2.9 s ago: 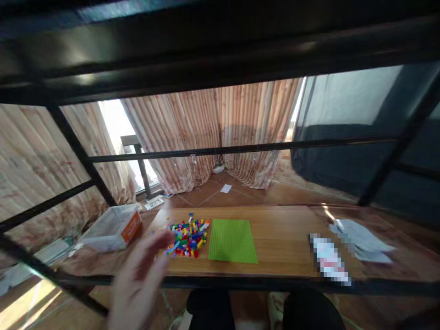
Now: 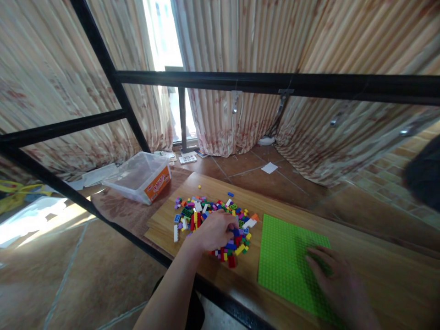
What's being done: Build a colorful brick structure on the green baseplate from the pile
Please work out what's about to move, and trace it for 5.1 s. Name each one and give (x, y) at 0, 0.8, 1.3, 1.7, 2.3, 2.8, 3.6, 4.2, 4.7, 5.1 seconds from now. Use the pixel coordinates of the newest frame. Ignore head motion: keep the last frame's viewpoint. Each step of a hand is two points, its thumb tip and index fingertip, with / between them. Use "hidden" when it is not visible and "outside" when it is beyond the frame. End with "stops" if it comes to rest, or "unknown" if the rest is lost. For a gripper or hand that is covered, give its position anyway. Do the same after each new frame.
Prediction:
dark blue long brick: (232, 227) (291, 241) (310, 242) (304, 243) (298, 243) (297, 242) (290, 245) (296, 250) (291, 252) (287, 253)
gray flat brick: hidden hidden hidden hidden hidden hidden (278, 229) (275, 238) (272, 236) (267, 235)
yellow brick: hidden hidden hidden hidden hidden hidden (285, 231) (281, 240) (277, 238) (272, 235)
orange brick: hidden hidden hidden hidden hidden hidden (275, 237) (275, 252) (272, 249) (265, 245)
left hand: (230, 234)/(238, 234) (287, 248)/(286, 238) (297, 277)/(296, 258) (304, 292)/(306, 273) (233, 223)/(243, 215) (234, 221)/(243, 217) (276, 234)/(277, 221) (285, 246)/(282, 243) (281, 243)/(278, 240) (270, 241)/(275, 238)
right hand: (309, 258)/(307, 251) (291, 245)/(288, 241) (308, 244)/(307, 241) (305, 246)/(302, 241) (299, 246)/(296, 240) (298, 245)/(295, 240) (300, 238)/(285, 234) (294, 237)/(284, 239) (283, 240)/(278, 244) (273, 244)/(268, 238)

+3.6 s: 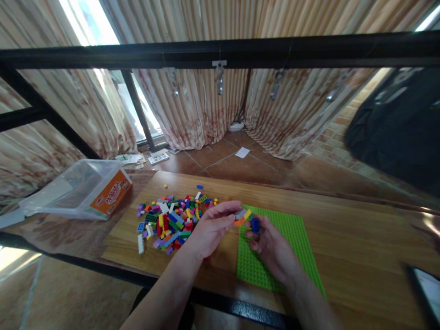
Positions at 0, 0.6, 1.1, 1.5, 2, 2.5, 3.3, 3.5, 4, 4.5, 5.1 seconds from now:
dark blue long brick: (255, 225) (261, 229) (258, 231) (255, 233) (252, 233) (249, 233) (267, 227) (267, 229) (276, 228) (275, 228) hidden
gray flat brick: (240, 214) (242, 222) (239, 222) (236, 221) (245, 224) (226, 211) (247, 227) (252, 232) (237, 224) (252, 224) (258, 225)
yellow brick: (247, 214) (247, 223) (244, 222) (240, 219) (248, 228) (234, 227) hidden hidden hidden (218, 223) (218, 223)
orange brick: (239, 223) (247, 236) (243, 234) (238, 231) (246, 242) (226, 250) stops
left hand: (238, 220)/(240, 207) (251, 228)/(250, 226) (246, 226)/(245, 223) (238, 226)/(243, 222) (243, 228)/(249, 222) (230, 214)/(231, 209) (246, 232)/(254, 218) (252, 238)/(259, 223) (237, 228)/(245, 224) (249, 228)/(258, 221) (255, 239)/(257, 217)
right hand: (263, 217)/(251, 216) (257, 218)/(251, 221) (249, 223)/(247, 227) (242, 229)/(239, 223) (250, 221)/(244, 223) (240, 231)/(234, 221) (267, 230)/(258, 215) (266, 231)/(257, 219) (275, 229)/(267, 225) (269, 229)/(262, 219) (261, 229)/(256, 225)

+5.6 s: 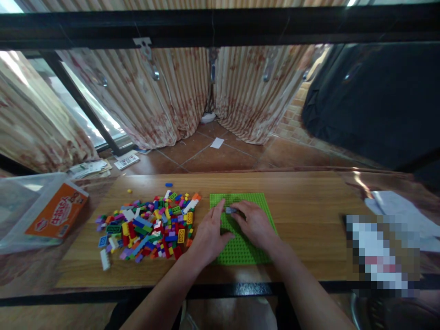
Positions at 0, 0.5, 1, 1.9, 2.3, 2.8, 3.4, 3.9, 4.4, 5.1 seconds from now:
left hand: (229, 234)/(225, 201) (232, 237)/(225, 201) (227, 234)/(223, 201) (228, 235)/(224, 203) (228, 235)/(225, 204) (231, 234)/(232, 213) (231, 232)/(234, 216) (231, 231)/(233, 214) (230, 229)/(231, 209) (235, 231)/(236, 213)
right hand: (233, 213)/(229, 211) (238, 212)/(234, 209) (238, 213)/(233, 211) (235, 214)/(229, 213) (234, 213)/(230, 213) (234, 212)/(229, 213) (233, 212)/(228, 214) (234, 213)/(229, 212) (246, 202)/(243, 202) (238, 210)/(234, 209)

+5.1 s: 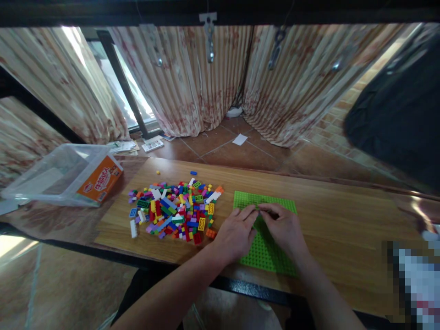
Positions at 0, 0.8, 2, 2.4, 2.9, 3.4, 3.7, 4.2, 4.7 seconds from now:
dark blue long brick: hidden hidden (278, 210) (278, 211) (283, 213) (291, 211) stops
left hand: (256, 230)/(259, 213) (256, 229)/(260, 215) (252, 226)/(257, 213) (252, 226)/(258, 213) (251, 224)/(256, 213) (246, 219)/(249, 211) (247, 220)/(251, 213) (248, 220)/(251, 213) (222, 194)/(226, 191)
right hand: (262, 211)/(257, 209) (262, 210)/(257, 206) (274, 209)/(266, 205) (275, 207)/(269, 204) (272, 207)/(270, 204) (256, 212)/(252, 210) stops

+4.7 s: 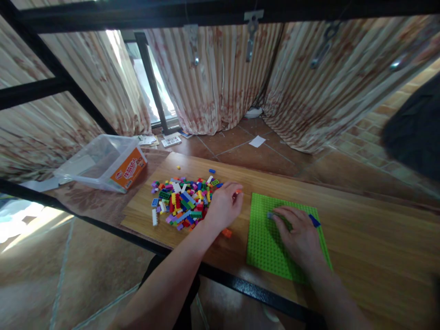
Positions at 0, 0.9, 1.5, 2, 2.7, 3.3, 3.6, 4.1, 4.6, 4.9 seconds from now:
dark blue short brick: hidden hidden hidden hidden hidden hidden hidden hidden (207, 192) (232, 206)
light green brick: hidden hidden hidden hidden hidden hidden hidden hidden (206, 205) (230, 216)
left hand: (241, 194)/(246, 191) (216, 178)/(220, 174) (193, 168)/(196, 164) (190, 167)/(193, 163) (165, 164)/(169, 161) (149, 166)/(153, 164) (151, 166)/(154, 164) (152, 165)/(158, 163) (200, 187)/(205, 181) (233, 202)/(238, 200)
right hand: (274, 217)/(271, 212) (233, 240)/(227, 232) (238, 235)/(232, 230) (238, 236)/(234, 231) (224, 234)/(222, 227) (212, 218)/(213, 215) (208, 213)/(210, 208) (183, 206)/(185, 195) (209, 197)/(207, 193) (231, 207)/(231, 203)

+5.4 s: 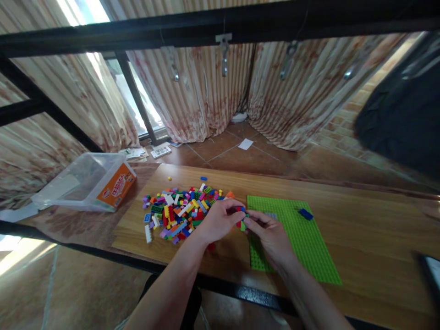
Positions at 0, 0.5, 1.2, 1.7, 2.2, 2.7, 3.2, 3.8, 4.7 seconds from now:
dark blue short brick: (244, 210) (229, 201) (241, 211) (237, 211) (247, 219) (238, 220) (237, 220) (233, 222) hidden
red brick: (239, 210) (228, 212) (238, 218) (234, 216) (241, 221) (226, 210) (221, 218) hidden hidden
small dark green brick: (247, 215) (243, 218) hidden hidden hidden (230, 218) (230, 218) (230, 218) hidden
light green brick: (243, 225) (233, 213) hidden hidden hidden hidden hidden hidden hidden
white and orange brick piece: (230, 195) (230, 195) (230, 195) (230, 195) (230, 195) (230, 195) (230, 195) (229, 199) (254, 207)
left hand: (247, 215)/(250, 213) (234, 203)/(237, 202) (241, 211)/(246, 206) (236, 215)/(242, 208) (245, 222)/(245, 218) (227, 214)/(234, 207) (222, 208)/(228, 204) (225, 204)/(230, 199) (249, 217)/(253, 209)
right hand: (244, 218)/(243, 212) (241, 220)/(240, 214) (241, 218)/(238, 216) (238, 222)/(237, 215) (244, 217)/(242, 215) (238, 224)/(237, 215) (238, 226)/(236, 218) (241, 222)/(237, 221) (250, 212)/(250, 210)

